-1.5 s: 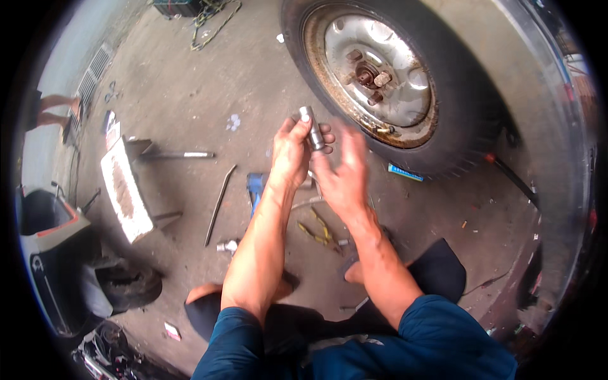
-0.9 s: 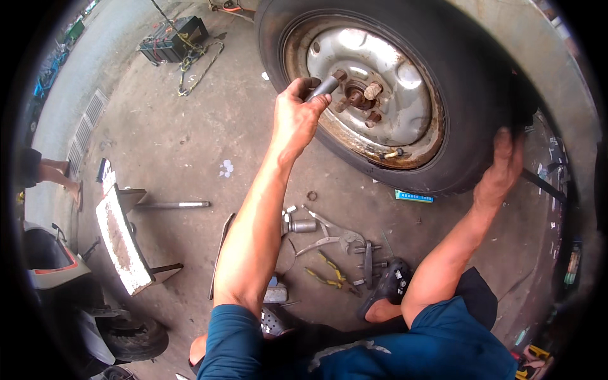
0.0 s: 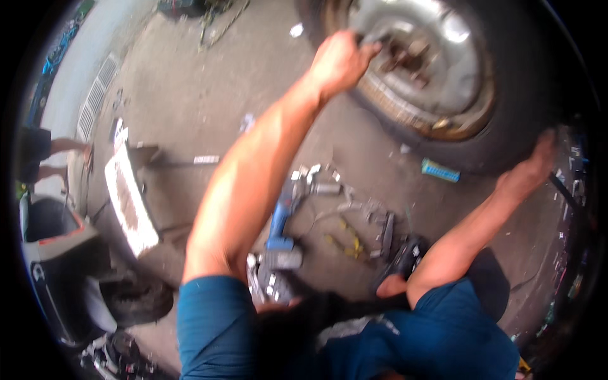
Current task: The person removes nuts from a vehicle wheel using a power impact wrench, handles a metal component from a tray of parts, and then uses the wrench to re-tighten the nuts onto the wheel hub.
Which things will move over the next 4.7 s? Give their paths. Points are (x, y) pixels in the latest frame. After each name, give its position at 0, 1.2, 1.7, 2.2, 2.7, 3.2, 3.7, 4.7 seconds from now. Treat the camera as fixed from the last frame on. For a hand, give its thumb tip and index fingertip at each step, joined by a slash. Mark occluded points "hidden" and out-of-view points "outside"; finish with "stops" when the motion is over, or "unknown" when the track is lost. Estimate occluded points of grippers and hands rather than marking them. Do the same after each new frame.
blue cordless impact wrench: (282, 220) (234, 225) (221, 235) (214, 263) (217, 278) (219, 286) (239, 215) (326, 86)
short wide steel socket: (327, 188) (318, 187) (332, 204) hidden hidden hidden (316, 209) (316, 209)
left hand: (380, 52)/(354, 33) (253, 228)/(245, 217) (263, 219)/(256, 205) (261, 239)/(266, 222) (263, 245)/(265, 215) (265, 249)/(266, 220) (267, 194)/(272, 169) (324, 114)/(323, 101)
right hand: (545, 133)/(546, 122) (320, 198)/(321, 178) (326, 212)/(327, 190) (244, 187)/(231, 174) (247, 196)/(233, 180) (247, 201)/(233, 182) (362, 116)/(384, 56) (537, 79)/(544, 63)

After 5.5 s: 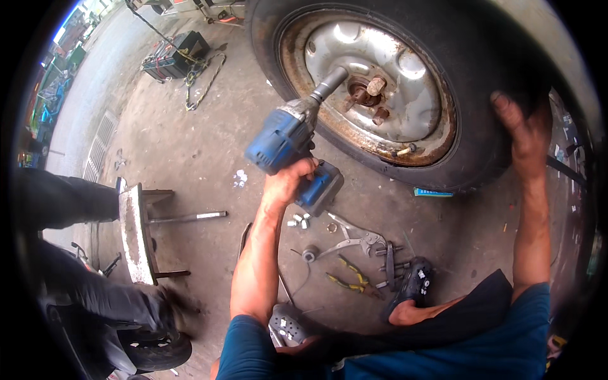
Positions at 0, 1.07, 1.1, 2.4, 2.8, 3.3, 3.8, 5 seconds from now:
long silver socket: (330, 85) (308, 187) (308, 198) (379, 151) (386, 136) (382, 130) (378, 135) (354, 213)
blue cordless impact wrench: (293, 157) (263, 226) (264, 232) (332, 210) (336, 196) (332, 192) (329, 195) (277, 281)
left hand: (315, 163)/(312, 149) (282, 235)/(281, 221) (280, 242)/(279, 228) (354, 215)/(352, 203) (357, 201)/(357, 199) (354, 197)/(352, 192) (352, 200)/(349, 191) (299, 289)/(294, 283)
right hand: (499, 96)/(516, 59) (317, 161)/(309, 160) (315, 174)/(307, 173) (374, 126)/(356, 125) (380, 116)/(357, 112) (386, 114)/(363, 111) (384, 113)/(363, 109) (354, 188)/(350, 191)

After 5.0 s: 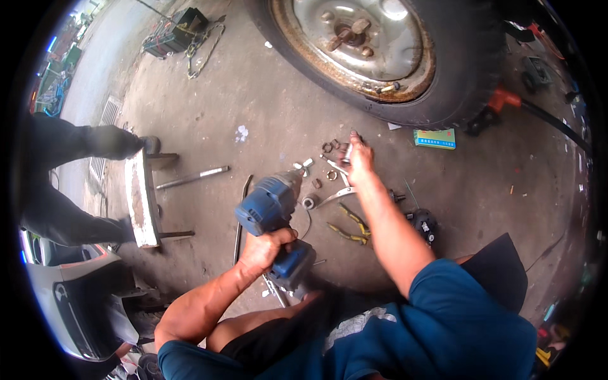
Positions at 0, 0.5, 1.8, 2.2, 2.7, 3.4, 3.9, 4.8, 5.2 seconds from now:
long silver socket: (350, 152) hidden (395, 134) stops
blue cordless impact wrench: (274, 226) (262, 231) (254, 208) (275, 216) stops
dark steel hub puller with three bolts: (403, 201) (403, 201) (403, 201) (371, 204) (281, 162) (306, 160) (276, 130) (344, 43) (352, 39)
left hand: (295, 232)/(291, 226) (276, 233)/(271, 220) (250, 220)/(246, 207) (273, 230)/(264, 210) (300, 218)/(304, 170) (290, 194)/(279, 183) (249, 138)/(260, 169) (292, 42)/(297, 62) (296, 43)/(297, 61)
right hand: (353, 136)/(349, 140) (354, 159)/(352, 155) (383, 191)/(401, 183) (392, 207)/(404, 204) (345, 150)/(337, 152) (317, 137)/(304, 142) (325, 141)/(296, 151) (367, 69)/(355, 70) (375, 74)/(357, 72)

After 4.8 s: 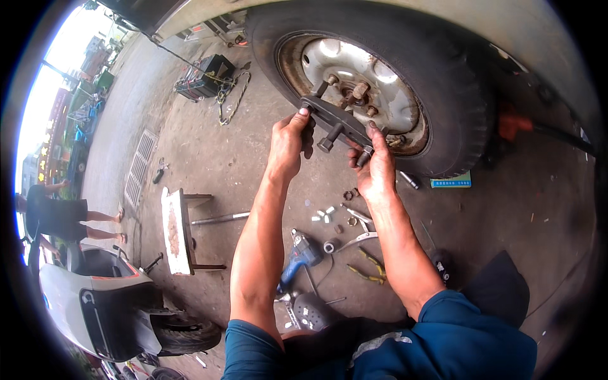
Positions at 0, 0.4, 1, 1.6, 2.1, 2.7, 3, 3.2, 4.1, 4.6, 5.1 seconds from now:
left hand: (306, 108)/(312, 125) (309, 108)/(312, 124) (313, 114)/(309, 120) (311, 111)/(308, 112) (303, 109)/(304, 109) (314, 111)/(304, 113) (311, 112)/(310, 116) stops

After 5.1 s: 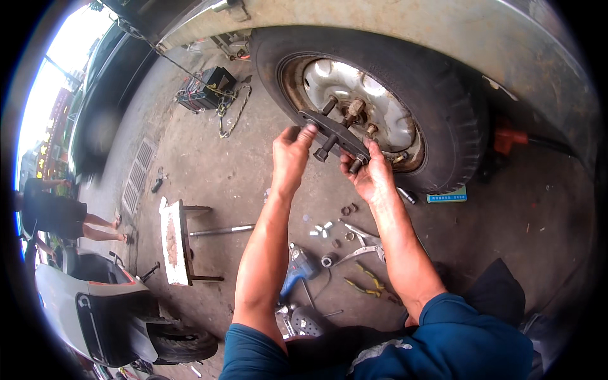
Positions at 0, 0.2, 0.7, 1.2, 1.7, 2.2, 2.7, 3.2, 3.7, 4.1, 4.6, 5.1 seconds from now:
left hand: (311, 128)/(312, 134) (316, 130)/(308, 134) (323, 139)/(309, 138) (322, 144)/(328, 152) (323, 144)/(319, 143) (312, 139)/(315, 146) (312, 141)/(324, 159) (353, 161)/(359, 176) (355, 162)/(360, 173) (358, 164)/(351, 170) (358, 161)/(351, 168) (353, 157)/(360, 168)

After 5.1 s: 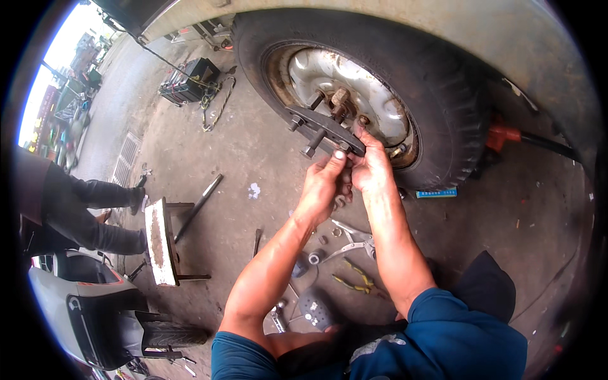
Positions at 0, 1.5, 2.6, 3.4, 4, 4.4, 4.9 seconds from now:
dark steel hub puller with three bolts: (325, 130) (324, 129) (323, 128) (326, 129) (327, 129) (324, 129) (337, 127)
left hand: (340, 152)/(347, 164) (343, 157)/(334, 164) (342, 155)/(339, 162) (346, 153)/(341, 161) (314, 160)/(312, 172) (323, 148)/(313, 143) (321, 153)/(335, 166)
right hand: (359, 124)/(347, 131) (362, 124)/(348, 127) (362, 127)/(351, 128) (364, 129)/(352, 128) (363, 125)/(352, 124) (365, 125)/(350, 124) (377, 122)/(357, 119)

